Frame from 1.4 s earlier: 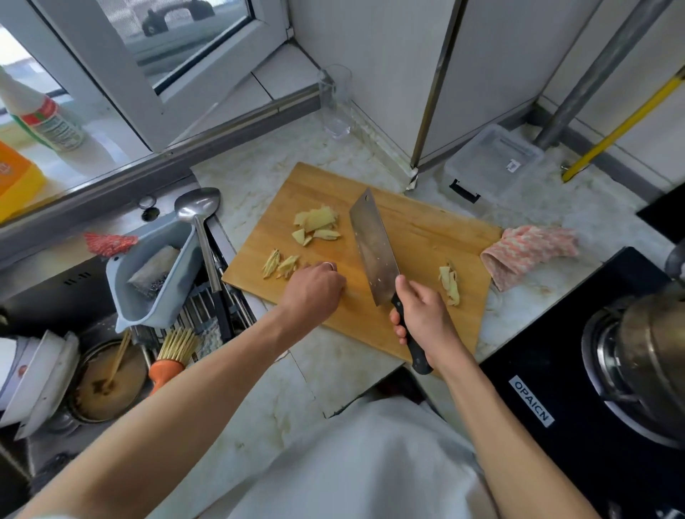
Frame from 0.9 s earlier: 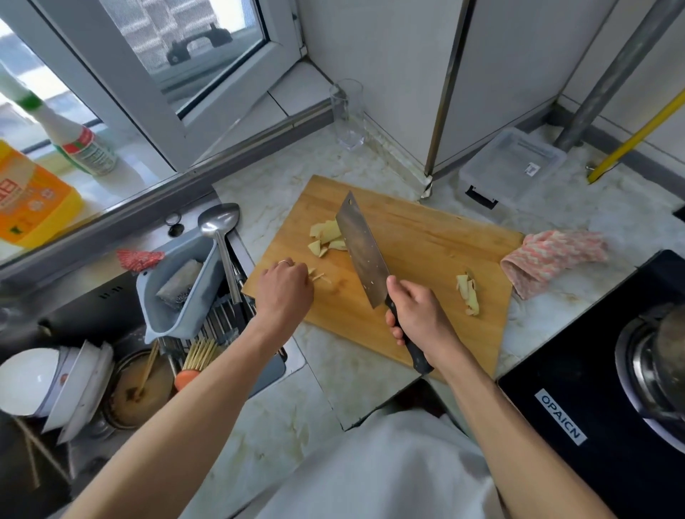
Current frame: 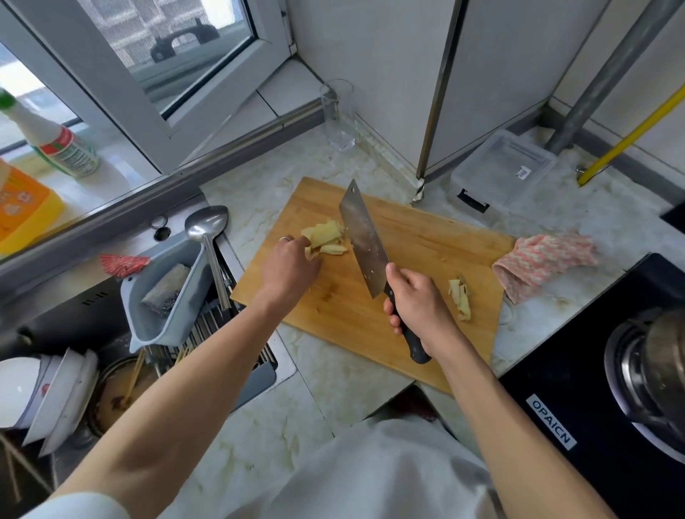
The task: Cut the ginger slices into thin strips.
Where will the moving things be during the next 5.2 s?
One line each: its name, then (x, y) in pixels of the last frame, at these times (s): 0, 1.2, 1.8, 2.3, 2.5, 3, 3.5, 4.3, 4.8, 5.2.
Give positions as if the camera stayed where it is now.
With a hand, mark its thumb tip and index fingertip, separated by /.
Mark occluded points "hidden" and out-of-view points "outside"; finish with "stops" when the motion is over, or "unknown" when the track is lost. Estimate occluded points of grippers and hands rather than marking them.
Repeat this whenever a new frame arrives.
steel cleaver with black handle: (371, 257) (397, 295) (392, 298) (385, 285) (381, 285) (378, 284) (379, 288) (394, 297) (389, 295) (382, 302)
small stack of ginger slices: (310, 253) (360, 305) (364, 305) (364, 305) (364, 305) (364, 305) (364, 305) (364, 305) (363, 304) (366, 310)
left hand: (317, 255)/(308, 247) (349, 306)/(350, 297) (356, 317)/(355, 314) (301, 287)/(317, 279) (291, 288)/(309, 278) (300, 285)/(308, 279) (306, 292)/(314, 271) (349, 305)/(362, 299) (353, 310)/(363, 306) (363, 316)/(366, 309)
right hand: (389, 262)/(378, 283) (414, 304)/(411, 334) (411, 308)/(422, 339) (403, 298)/(412, 331) (400, 299)/(410, 330) (395, 296)/(402, 326) (397, 300)/(406, 330) (414, 313)/(424, 345) (411, 313)/(427, 343) (402, 321)/(420, 351)

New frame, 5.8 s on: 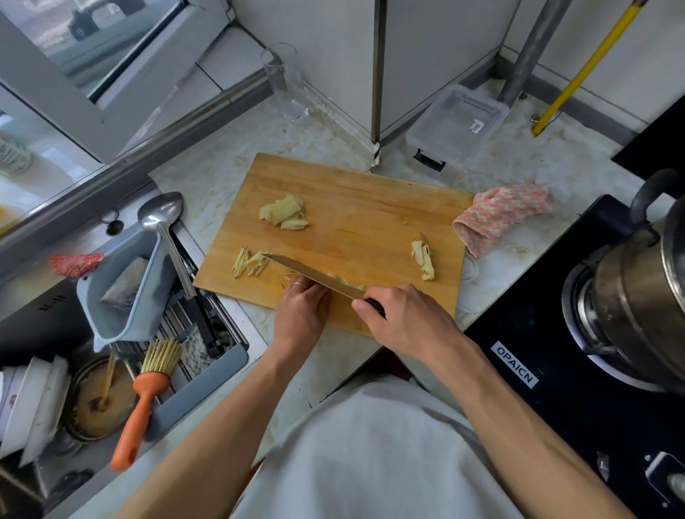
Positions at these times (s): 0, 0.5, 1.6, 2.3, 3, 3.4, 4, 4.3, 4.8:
steel cleaver with black handle: (330, 282) (328, 280) (325, 282) (324, 282) (321, 283) (318, 282) stops
right hand: (356, 296)/(369, 307) (354, 300)/(371, 310) (353, 305)/(370, 313) (350, 307)/(368, 316) (347, 308)/(365, 317) (344, 306)/(362, 313) (343, 304)/(360, 312) stops

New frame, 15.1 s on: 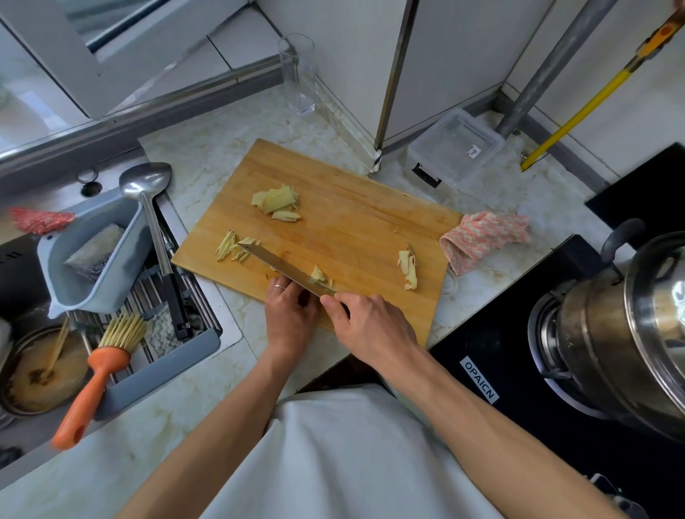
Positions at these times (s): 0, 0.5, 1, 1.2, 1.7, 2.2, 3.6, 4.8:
right hand: (324, 295)/(335, 310) (324, 295)/(336, 311) (322, 294)/(333, 311) (322, 298)/(333, 314) (323, 295)/(333, 313) (323, 291)/(335, 313) (324, 292)/(344, 326) (328, 288)/(344, 324)

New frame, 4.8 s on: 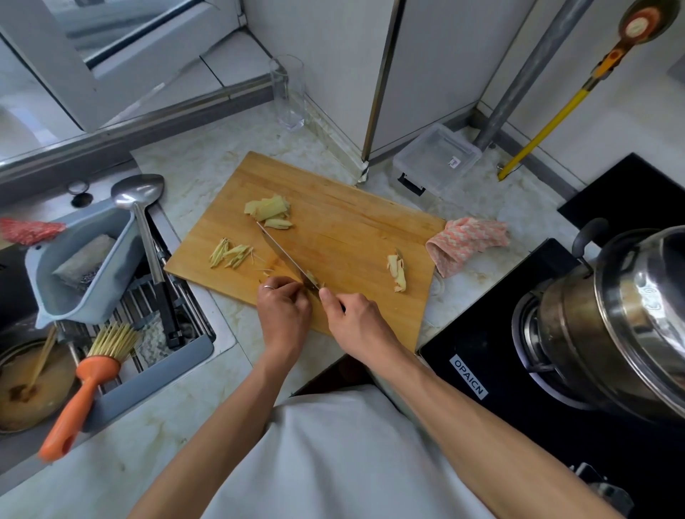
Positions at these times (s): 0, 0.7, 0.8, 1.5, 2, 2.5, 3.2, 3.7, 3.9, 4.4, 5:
steel cleaver with black handle: (299, 271) (305, 267) (304, 265) (300, 308) (312, 301) (351, 265) (323, 255) (318, 250) (316, 244) (320, 235) (327, 232)
small stack of ginger slices: (312, 281) (312, 281) (312, 281) (312, 281) (312, 281) hidden hidden (242, 250) (239, 254) hidden hidden
left hand: (301, 292)/(305, 288) (279, 286)/(290, 279) (273, 287)/(285, 279) (286, 288)/(309, 278) (269, 262)/(294, 246) (318, 290)/(337, 283) (236, 256)/(248, 253) (237, 255)/(253, 252) (236, 255)/(247, 248) (240, 253)/(252, 240) (261, 231)/(270, 216)
right hand: (323, 288)/(339, 322) (335, 287)/(353, 319) (336, 289)/(347, 318) (310, 328)/(334, 306) (317, 320)/(338, 309) (364, 273)/(366, 292) (336, 263)/(335, 282) (332, 256)/(332, 277) (331, 253)/(332, 274) (335, 243)/(337, 263) (340, 241)/(342, 259)

